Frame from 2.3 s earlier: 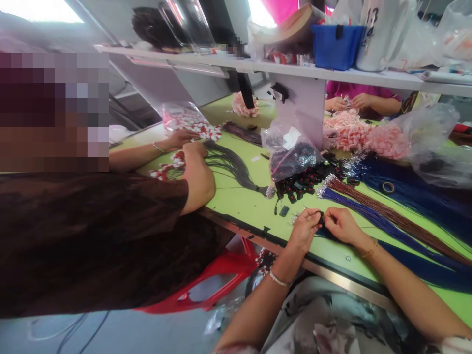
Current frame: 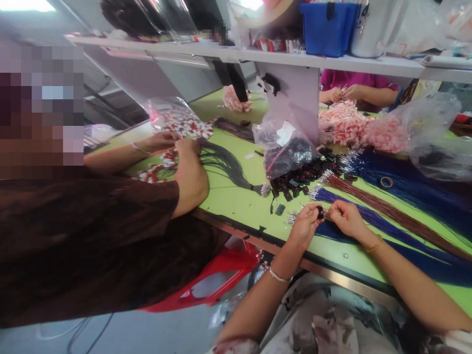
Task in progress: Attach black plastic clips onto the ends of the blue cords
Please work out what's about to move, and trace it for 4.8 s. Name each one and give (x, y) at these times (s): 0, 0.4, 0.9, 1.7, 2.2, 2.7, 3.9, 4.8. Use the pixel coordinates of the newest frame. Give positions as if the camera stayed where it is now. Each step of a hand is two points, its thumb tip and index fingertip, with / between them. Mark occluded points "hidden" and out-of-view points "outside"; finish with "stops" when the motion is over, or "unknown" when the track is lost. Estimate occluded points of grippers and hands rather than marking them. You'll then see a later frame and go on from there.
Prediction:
black plastic clip: (320, 212) (321, 213) (323, 215) (332, 261) (338, 297) stops
black plastic clip: (280, 209) (280, 209) (280, 209) (280, 209) (282, 209) (284, 209) (309, 220) (314, 212)
left hand: (321, 210)/(320, 207) (321, 210)/(319, 208) (324, 213)/(321, 210) (377, 324)/(383, 325) (283, 213)/(286, 210) (282, 211)/(283, 202) (309, 219)/(307, 214) (315, 211)/(314, 207)
right hand: (331, 213)/(333, 218) (330, 213)/(333, 218) (329, 213)/(331, 219) (326, 215)/(327, 217) (324, 214)/(324, 219) (310, 206)/(313, 211) (316, 222)/(316, 227) (334, 199)/(335, 199)

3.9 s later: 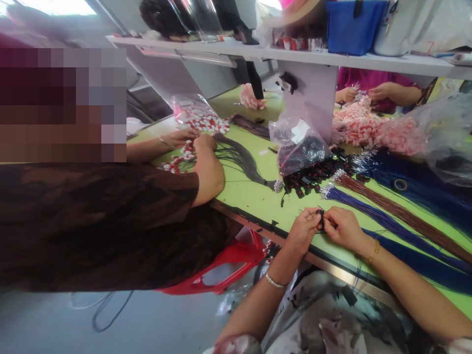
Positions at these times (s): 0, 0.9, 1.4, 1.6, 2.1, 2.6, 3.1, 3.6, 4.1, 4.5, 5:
black plastic clip: (321, 218) (326, 211) (326, 211) (326, 211) (324, 210) (325, 211) (327, 213) (332, 210) stops
blue cord: hidden hidden hidden (350, 203) (350, 218) (349, 219) (349, 221) hidden hidden hidden hidden
brown cord: hidden hidden hidden hidden hidden hidden hidden hidden (357, 192) (357, 211) (356, 215)
left hand: (321, 216)/(319, 212) (327, 209)/(326, 205) (327, 210)/(327, 206) (327, 210)/(326, 206) (325, 210)/(325, 205) (327, 212)/(325, 206) (330, 214)/(326, 208) (334, 209)/(332, 204) (333, 209)/(331, 205) stops
right hand: (327, 221)/(327, 226) (345, 199)/(346, 199) (343, 194)/(343, 197) (333, 196)/(333, 201) (334, 214)/(336, 219) (333, 214)/(336, 220) (332, 217)/(333, 222) (351, 189)/(353, 192) (336, 183)/(336, 187) (340, 207)/(342, 211) (339, 212)/(343, 215)

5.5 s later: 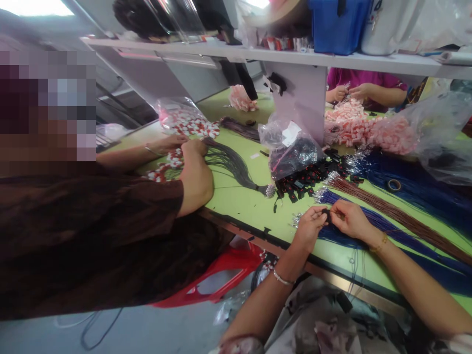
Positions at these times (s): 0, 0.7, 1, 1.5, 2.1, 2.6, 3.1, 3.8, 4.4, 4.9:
black plastic clip: hidden hidden hidden (289, 199) (313, 213) (317, 217) (318, 221) (322, 216) stops
left hand: (329, 216)/(326, 210) (381, 343)/(391, 333) (302, 206)/(308, 203) (291, 204)/(293, 199) (313, 215)/(316, 202) (316, 217)/(318, 209) (319, 219)/(317, 212) (324, 214)/(323, 209) (321, 215)/(321, 207) (320, 214)/(321, 207)
right hand: (334, 215)/(334, 219) (329, 217)/(329, 219) (328, 213)/(329, 217) (317, 207)/(319, 210) (326, 219)/(327, 224) (327, 223)/(329, 228) (324, 225)/(324, 231) (344, 200)/(344, 204) (327, 207)/(327, 209) (329, 217)/(331, 222)

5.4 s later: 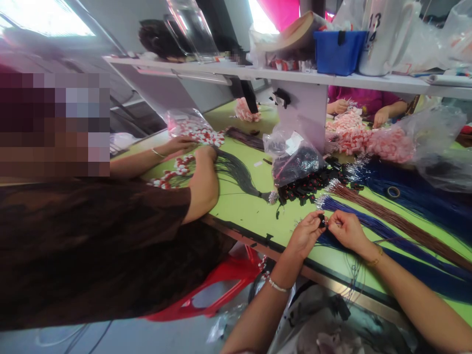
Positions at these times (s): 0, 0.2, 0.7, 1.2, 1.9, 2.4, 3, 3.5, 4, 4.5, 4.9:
left hand: (322, 220)/(323, 213) (322, 220)/(322, 214) (326, 221)/(323, 217) (328, 220)/(326, 215) (329, 218)/(328, 213) (327, 218)/(327, 212) (328, 218)/(327, 212) (332, 219)/(330, 213) (330, 218)/(328, 213) outside (305, 205)/(305, 195)
right hand: (330, 223)/(333, 229) (330, 223)/(333, 229) (329, 221)/(332, 228) (341, 203)/(340, 207) (334, 190)/(334, 193) (336, 218)/(339, 222) (337, 220)/(339, 224) (335, 218)/(338, 224) (334, 219)/(336, 225) (334, 219)/(335, 224) (330, 221)/(330, 223)

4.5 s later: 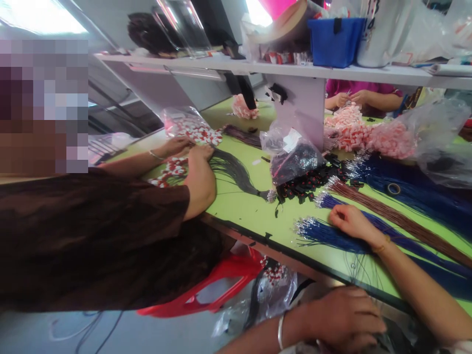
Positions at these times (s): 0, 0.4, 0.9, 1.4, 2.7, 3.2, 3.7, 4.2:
black plastic clip: hidden hidden (306, 207) (318, 217) (319, 217) stops
left hand: outside (304, 203)/(304, 193) (306, 208)/(305, 206) (318, 221)/(316, 210) (322, 216)/(318, 208) (323, 217)/(321, 212) stops
right hand: (334, 217)/(335, 222) (330, 218)/(330, 221) (324, 216)/(325, 220) (327, 223)/(331, 228) (343, 205)/(343, 205) (346, 203)/(347, 206) (329, 205)/(328, 207) (331, 223)/(332, 226)

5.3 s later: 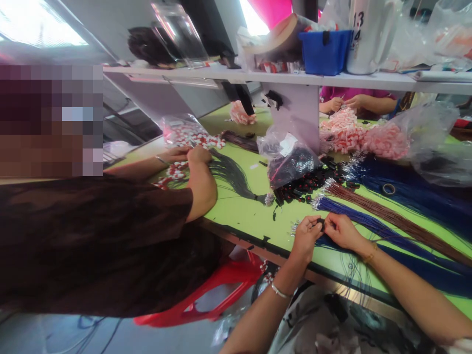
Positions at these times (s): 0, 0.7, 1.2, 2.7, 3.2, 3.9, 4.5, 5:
black plastic clip: hidden hidden hidden hidden hidden (298, 205) (313, 220) (315, 220)
left hand: (324, 225)/(319, 220) (325, 219)/(322, 216) (324, 221)/(321, 216) (326, 227)/(325, 221) (341, 262)/(350, 259) (300, 207)/(302, 199) (313, 220)/(314, 210) (314, 221)/(317, 212)
right hand: (327, 226)/(328, 232) (350, 194)/(351, 195) (329, 193)/(330, 197) (334, 218)/(337, 223) (328, 225)/(328, 227) (316, 212)/(317, 215) (324, 223)/(328, 229) (325, 224)/(329, 231)

